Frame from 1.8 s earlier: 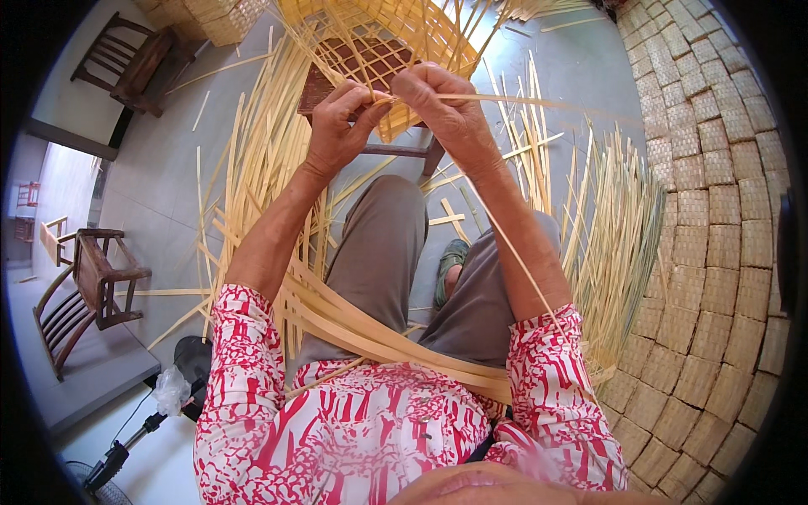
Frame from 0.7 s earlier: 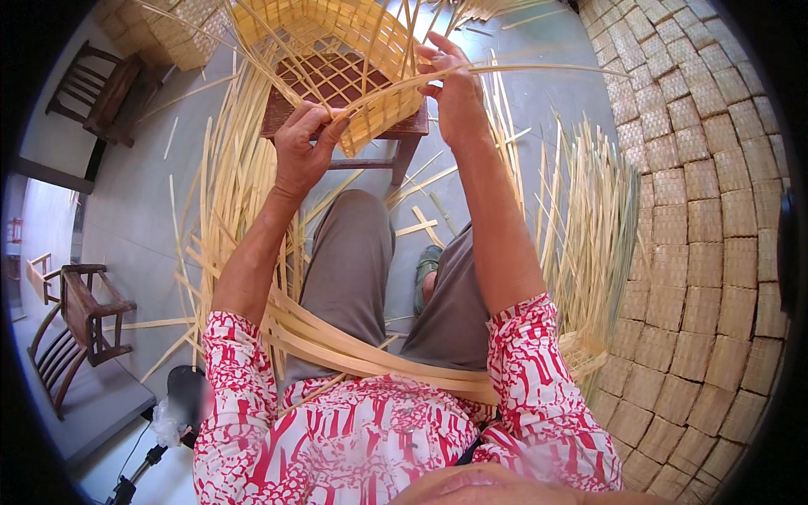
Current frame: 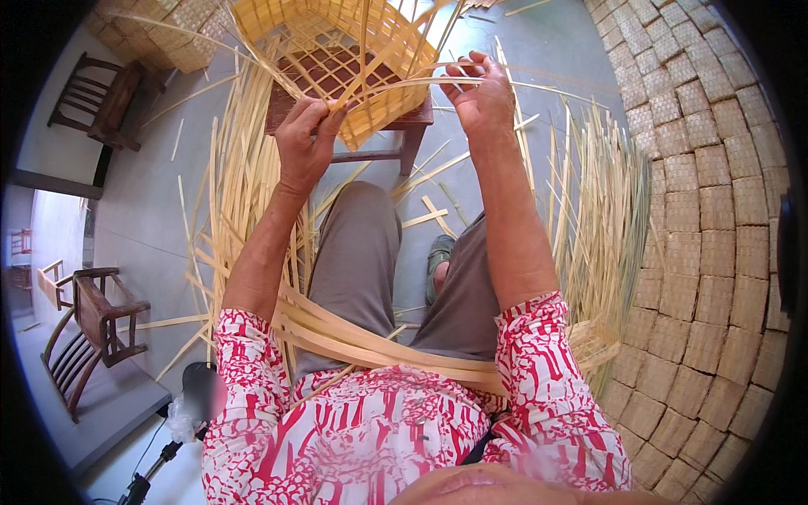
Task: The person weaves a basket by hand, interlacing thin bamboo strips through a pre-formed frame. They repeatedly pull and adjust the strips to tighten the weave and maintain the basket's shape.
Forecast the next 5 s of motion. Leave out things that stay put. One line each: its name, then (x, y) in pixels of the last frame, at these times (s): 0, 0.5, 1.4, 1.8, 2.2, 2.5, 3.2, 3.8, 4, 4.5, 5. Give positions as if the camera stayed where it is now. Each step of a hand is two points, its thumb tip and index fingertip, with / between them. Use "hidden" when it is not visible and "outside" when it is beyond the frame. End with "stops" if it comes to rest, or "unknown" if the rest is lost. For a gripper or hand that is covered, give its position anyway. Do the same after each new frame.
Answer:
partly woven bamboo basket: (338, 61) (343, 77) (337, 96) (339, 115) (355, 75) (356, 64) (355, 115) (366, 137) (362, 157) (363, 166) (346, 87)
flat bamboo strip: (436, 80) (418, 73) (514, 120) (491, 138) (505, 154) (517, 153) (506, 140) (495, 123) (471, 133) (467, 105) (463, 80)
left hand: (344, 110)/(338, 105) (334, 114)/(327, 112) (293, 124)/(256, 89) (262, 90)/(263, 71) (277, 80)/(280, 71) (314, 129)/(309, 122) (372, 109)/(367, 103) (370, 124)/(363, 125) (362, 149)/(353, 147) (356, 153)/(358, 132) (337, 117)/(331, 112)
right hand: (488, 58)/(473, 54) (440, 75)/(435, 55) (428, 89)/(423, 87) (398, 125)/(389, 121) (408, 121)/(401, 118) (411, 110)/(406, 109) (394, 110)/(389, 105) (392, 116)/(411, 120) (375, 138)/(395, 135) (368, 144)/(373, 139) (383, 97)/(387, 88)

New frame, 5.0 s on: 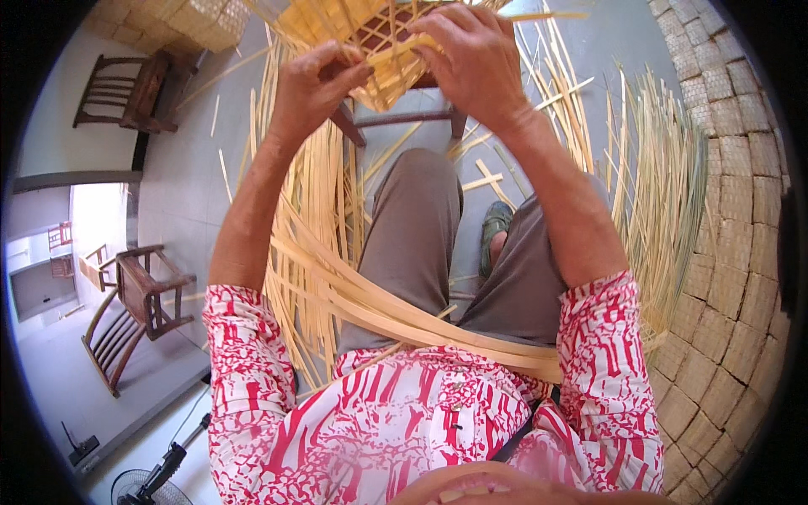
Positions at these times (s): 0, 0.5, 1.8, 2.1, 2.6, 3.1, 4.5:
partly woven bamboo basket: (372, 35) (396, 7) outside outside outside (406, 10) outside
flat bamboo strip: (505, 20) (483, 34) (446, 34) (454, 32) outside (430, 12) (454, 37)
left hand: (367, 69)/(360, 65) (373, 74)/(361, 67) (382, 54)/(373, 51) (380, 53)/(373, 50) (372, 57)/(360, 56) (319, 59)/(311, 59) (405, 30)/(402, 23)
right hand: (415, 41)/(418, 31) (461, 38)/(450, 30) outside/(459, 2) (496, 5)/(475, 9) (446, 14)/(431, 3) (453, 4)/(459, 12) (457, 9)/(441, 7)

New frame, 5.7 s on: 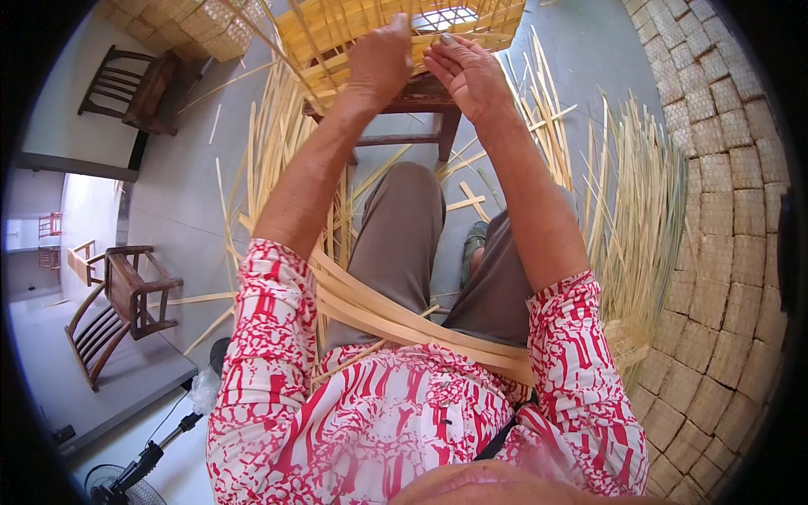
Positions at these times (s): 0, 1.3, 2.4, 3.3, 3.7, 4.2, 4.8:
partly woven bamboo basket: (398, 32) (403, 46) (379, 35) (400, 51) (406, 56) (408, 68) (421, 75)
flat bamboo strip: (423, 44) (436, 68) (429, 52) (438, 45) (436, 48) (434, 57) (440, 58)
left hand: (404, 42)/(401, 25) (401, 64)/(399, 58) (415, 41)/(410, 42) (409, 41)/(409, 40) (408, 43)/(408, 41) (400, 52)/(404, 48) (404, 56)/(412, 50)
right hand: (447, 39)/(442, 37) (446, 76)/(442, 69) (436, 54)/(442, 54) (462, 39)/(484, 38) (461, 46)/(476, 39) (462, 45)/(472, 43) (473, 48)/(482, 48)

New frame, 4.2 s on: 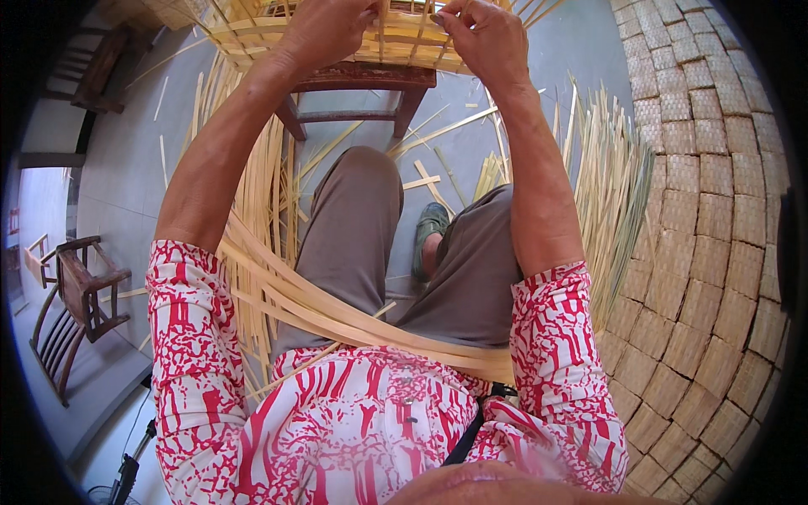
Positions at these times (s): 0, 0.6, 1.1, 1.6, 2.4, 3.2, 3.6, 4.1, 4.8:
partly woven bamboo basket: (379, 28) (392, 40) (385, 37) (315, 10) (379, 113) stops
flat bamboo strip: (407, 23) (412, 25) (410, 25) (426, 32) hidden hidden hidden hidden hidden
bundle of wide bamboo strips: (364, 331) (364, 331) (364, 331) (364, 331) (350, 310) (343, 298) (348, 289) (352, 296) (356, 300)
left hand: (370, 14)/(374, 10) (373, 19)/(383, 14) (389, 23)/(385, 17) (403, 19)/outside (272, 237)/(276, 221) (275, 220)/(275, 213) (277, 274)/(276, 259) (285, 309)/(285, 294) (304, 237)/(313, 225)
right hand: (440, 13)/(451, 13) (450, 18)/(459, 20) (440, 19)/(453, 18) (455, 21)/(452, 20) (421, 105)/(411, 106) (395, 280)/(400, 280) (402, 269)/(404, 275) (401, 265)/(392, 262) (397, 273)/(385, 269)

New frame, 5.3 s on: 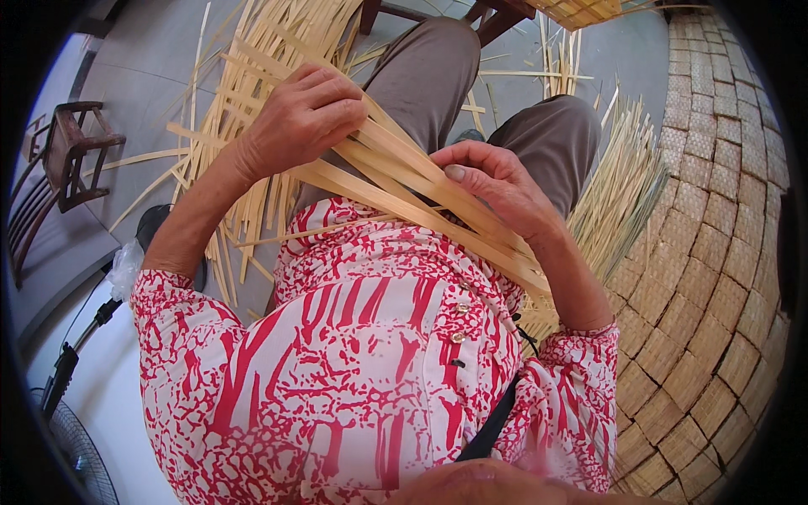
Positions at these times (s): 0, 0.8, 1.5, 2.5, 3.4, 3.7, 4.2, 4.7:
bundle of wide bamboo strips: (410, 177) (412, 185) (404, 193) (415, 190) (423, 213) stops
flat bamboo strip: (404, 141) (407, 154) (445, 111) (488, 127) stops
flat bamboo strip: hidden hidden hidden (409, 164) (604, 83) (636, 62) hidden (563, 29)
left hand: (357, 122)/(361, 111) (340, 132)/(345, 121) (388, 90)/(378, 71) (335, 132)/(349, 114) outside outside outside outside
right hand: (450, 166)/(433, 165) (446, 201)/(448, 172) (530, 165)/(519, 161) (462, 204)/(470, 199) (684, 207)/(675, 211) (713, 149)/(709, 163) unknown

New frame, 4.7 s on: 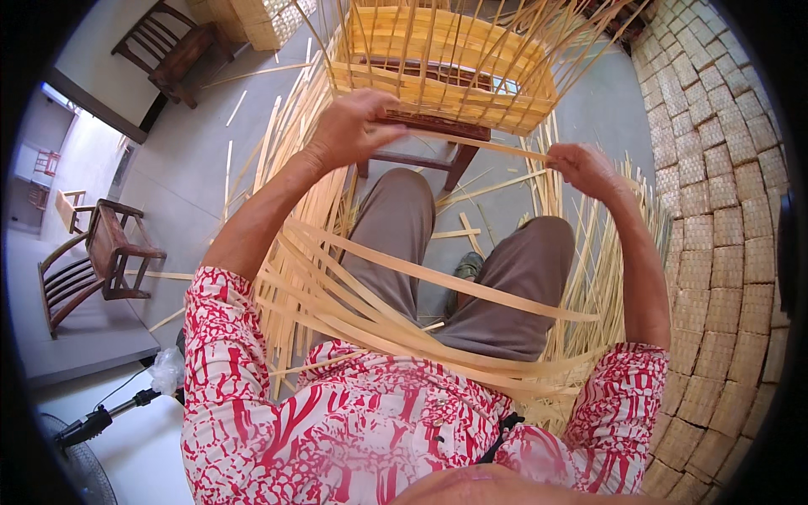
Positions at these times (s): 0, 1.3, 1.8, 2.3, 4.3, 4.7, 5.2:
partly woven bamboo basket: (442, 69) (448, 71) (449, 75) (445, 76) (439, 81) (421, 67) (417, 64)
flat bamboo strip: (505, 149) (537, 121) (538, 131) (526, 136) (541, 160) (663, 138) (534, 82)
left hand: (400, 123)/(396, 102) (377, 56)/(374, 51) (321, 18)/(323, 24) (385, 29)/(390, 34) (506, 59)/(509, 52) (477, 72)/(500, 68) (484, 90)/(501, 89)
right hand: (553, 161)/(555, 163) (470, 100)/(468, 101) (463, 104)/(462, 106) (447, 105)/(446, 108) (597, 188)/(599, 190) (669, 239)/(661, 232) (581, 107)/(572, 104)

